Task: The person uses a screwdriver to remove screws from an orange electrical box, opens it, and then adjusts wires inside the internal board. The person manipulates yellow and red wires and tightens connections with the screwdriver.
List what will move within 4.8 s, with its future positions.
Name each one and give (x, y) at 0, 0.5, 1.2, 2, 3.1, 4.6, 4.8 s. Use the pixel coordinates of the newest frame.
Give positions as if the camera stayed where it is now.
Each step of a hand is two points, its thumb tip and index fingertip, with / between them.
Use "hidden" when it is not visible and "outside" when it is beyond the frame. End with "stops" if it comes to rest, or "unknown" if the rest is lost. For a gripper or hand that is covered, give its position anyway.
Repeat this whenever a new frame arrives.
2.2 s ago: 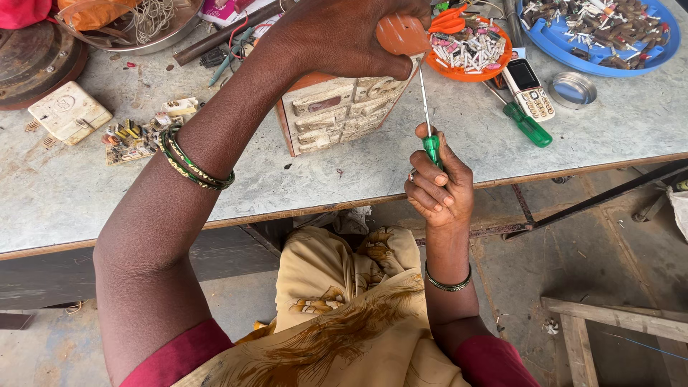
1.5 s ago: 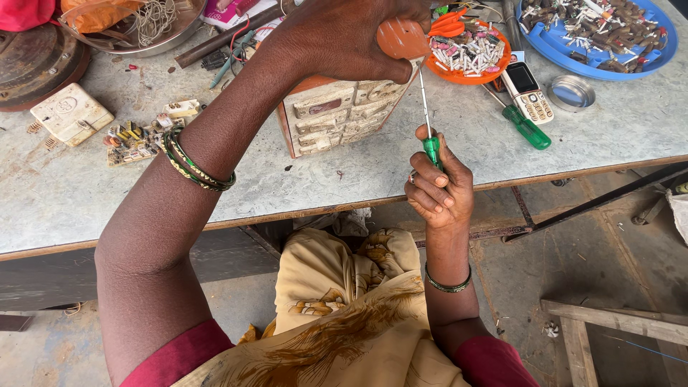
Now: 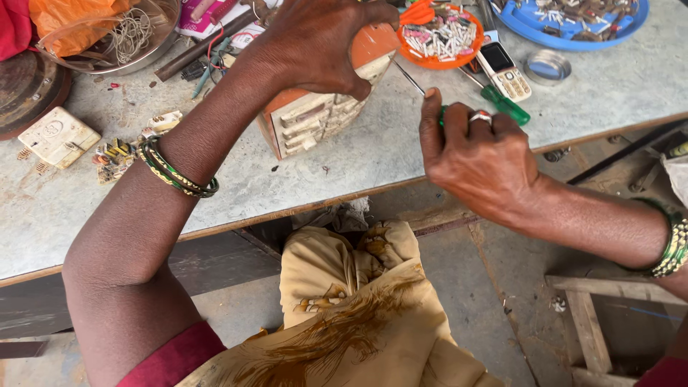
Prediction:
orange electrical box with cream switch panel: (325, 90) (329, 93) (322, 87) (325, 89) (328, 83) (321, 73) (321, 75)
green-handled screwdriver: (435, 104) (441, 118) (443, 74) (419, 117) (371, 106) (408, 74) (429, 66)
left hand: (357, 92)/(388, 19) (372, 102)/(399, 17) (350, 90)/(375, 13) (363, 97)/(382, 19) (368, 81)/(383, 2) (352, 69)/outside (357, 70)/outside
right hand: (450, 118)/(439, 93) (446, 118)/(423, 109) (473, 89)/(435, 62) (427, 121)/(408, 99) (384, 111)/(378, 79) (416, 86)/(410, 54) (444, 83)/(419, 48)

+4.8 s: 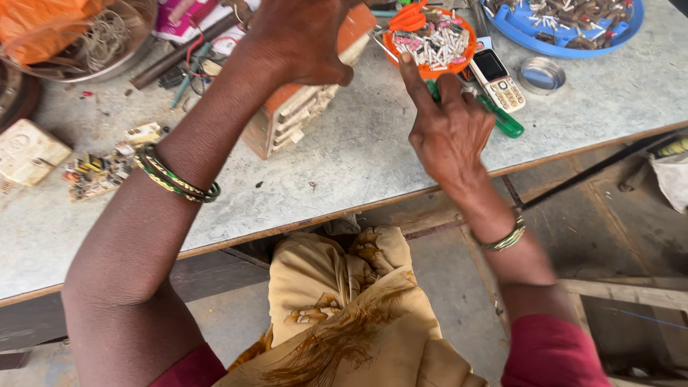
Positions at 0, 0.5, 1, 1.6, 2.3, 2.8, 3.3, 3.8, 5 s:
orange electrical box with cream switch panel: (306, 86) (299, 80) (329, 99) (368, 122) (330, 110) (330, 112) (330, 115) (333, 117) (345, 119)
green-handled screwdriver: (419, 77) (467, 80) (454, 93) (487, 88) (448, 153) (436, 162) (437, 167) (435, 171) (444, 174)
left hand: (344, 81)/(357, 5) (327, 85)/(304, 50) unknown
right hand: (436, 95)/(409, 60) (446, 82)/(444, 72) (415, 91)/(408, 107) (443, 89)/(446, 100) (463, 165)/(445, 138) (455, 174)/(438, 148) (453, 178)/(432, 154) (453, 183)/(432, 159) (451, 176)/(437, 155)

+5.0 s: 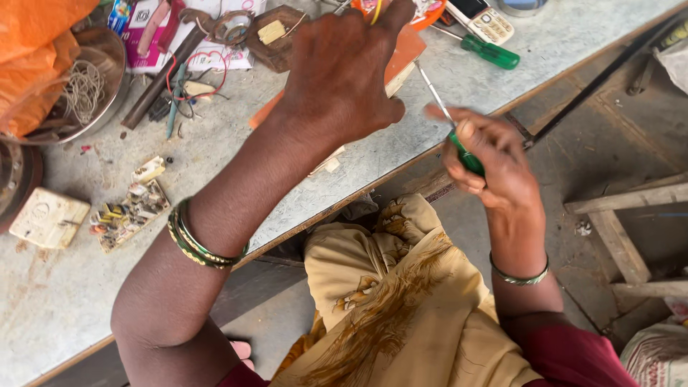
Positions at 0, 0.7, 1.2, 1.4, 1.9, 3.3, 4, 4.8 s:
green-handled screwdriver: (451, 125) (459, 118) (443, 127) (435, 121) (432, 126) (428, 144) (478, 99) (450, 71)
left hand: (387, 101)/(395, 8) (382, 97)/(398, 17) (365, 97)/(391, 28) (364, 94)/(385, 26) (387, 88)/(381, 32) (386, 83)/(388, 47) (384, 88)/(384, 45) (386, 94)/(388, 39)
right hand: (460, 125)/(439, 108) (450, 126)/(454, 111) (439, 130)/(434, 120) (428, 132)/(437, 111) (435, 129)/(425, 120) (442, 148)/(412, 133) (448, 102)/(451, 97) (405, 86)/(411, 89)

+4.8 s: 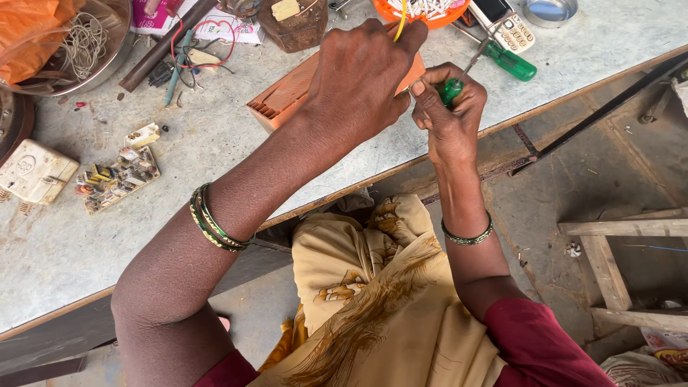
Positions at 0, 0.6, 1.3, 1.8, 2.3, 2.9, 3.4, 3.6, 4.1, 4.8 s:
orange electrical box with cream switch panel: (333, 86) (331, 81) (329, 79) (320, 80) (319, 73) (325, 70) stops
green-handled screwdriver: (463, 74) (457, 79) (466, 69) (453, 75) (410, 119) (455, 75) (448, 117) (435, 124) (427, 115) (426, 115)
left hand: (394, 89)/(404, 32) (393, 105)/(398, 19) (397, 90)/(397, 17) (389, 83)/(374, 32) (388, 86)/(376, 14) (369, 100)/(393, 14) (365, 79)/outside (362, 74)/outside (361, 72)/outside (364, 75)/outside
right hand: (415, 83)/(420, 88) (417, 71)/(405, 87) (410, 76)/(410, 82) (395, 81)/(401, 86) (393, 78)/(400, 76) (400, 76)/(405, 82) (449, 129)/(445, 99) (439, 133)/(432, 111) (432, 125)/(425, 103) (429, 124)/(424, 102)

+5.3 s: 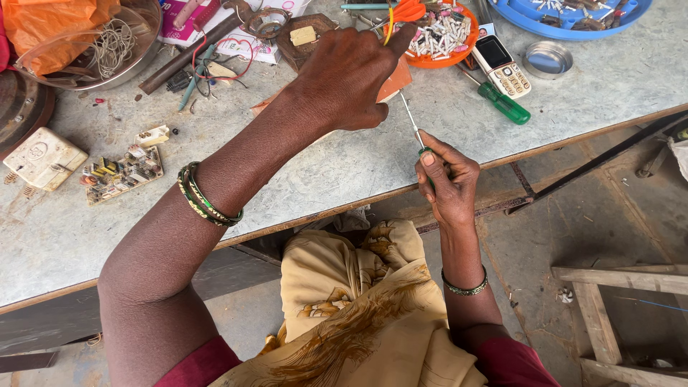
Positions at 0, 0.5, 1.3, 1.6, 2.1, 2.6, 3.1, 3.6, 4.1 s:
orange electrical box with cream switch panel: (331, 90) (333, 89) (319, 76) (320, 76) (320, 76) (323, 78) (326, 79) (337, 83) (339, 86)
green-handled screwdriver: (423, 146) (424, 146) (416, 129) (405, 116) (404, 114) (409, 117) (407, 114) (420, 128) (435, 118)
left hand: (369, 98)/(402, 23) (369, 102)/(402, 20) (350, 76)/outside (352, 74)/outside (353, 75)/outside (359, 77)/outside (359, 79)/outside (364, 94)/outside (368, 93)/(392, 8)
right hand: (424, 155)/(422, 135) (425, 155)/(423, 134) (418, 137)/(415, 116) (408, 126)/(404, 103) (406, 122)/(403, 101) (412, 118)/(394, 114) (400, 117)/(411, 101) (421, 129)/(409, 111) (426, 122)/(436, 98)

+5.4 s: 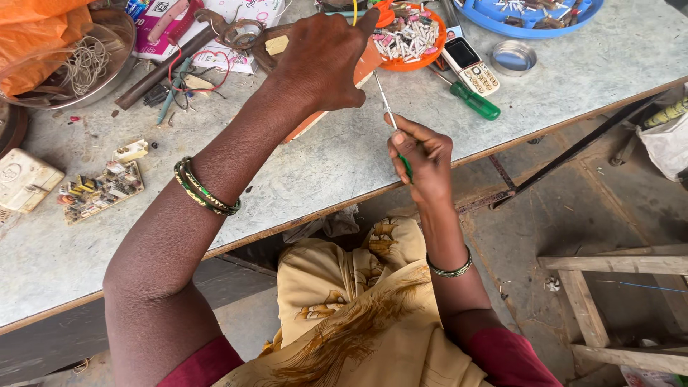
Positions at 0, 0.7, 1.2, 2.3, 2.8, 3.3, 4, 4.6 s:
orange electrical box with cream switch panel: (323, 88) (327, 87) (323, 85) (324, 87) (325, 83) (325, 79) (325, 74) (321, 72)
green-handled screwdriver: (397, 131) (399, 126) (398, 124) (408, 119) (410, 116) (393, 55) (397, 64) (401, 56)
left hand: (348, 93)/(367, 8) (350, 94)/(368, 6) (350, 91)/(366, 5) (350, 92)/(369, 14) (353, 91)/(357, 32) unknown
right hand: (394, 135)/(390, 118) (400, 127)/(389, 119) (405, 125)/(392, 112) (404, 124)/(406, 109) (408, 117)/(403, 111) (383, 55)/(376, 75) (385, 43)/(374, 69) (376, 43)/(371, 64)

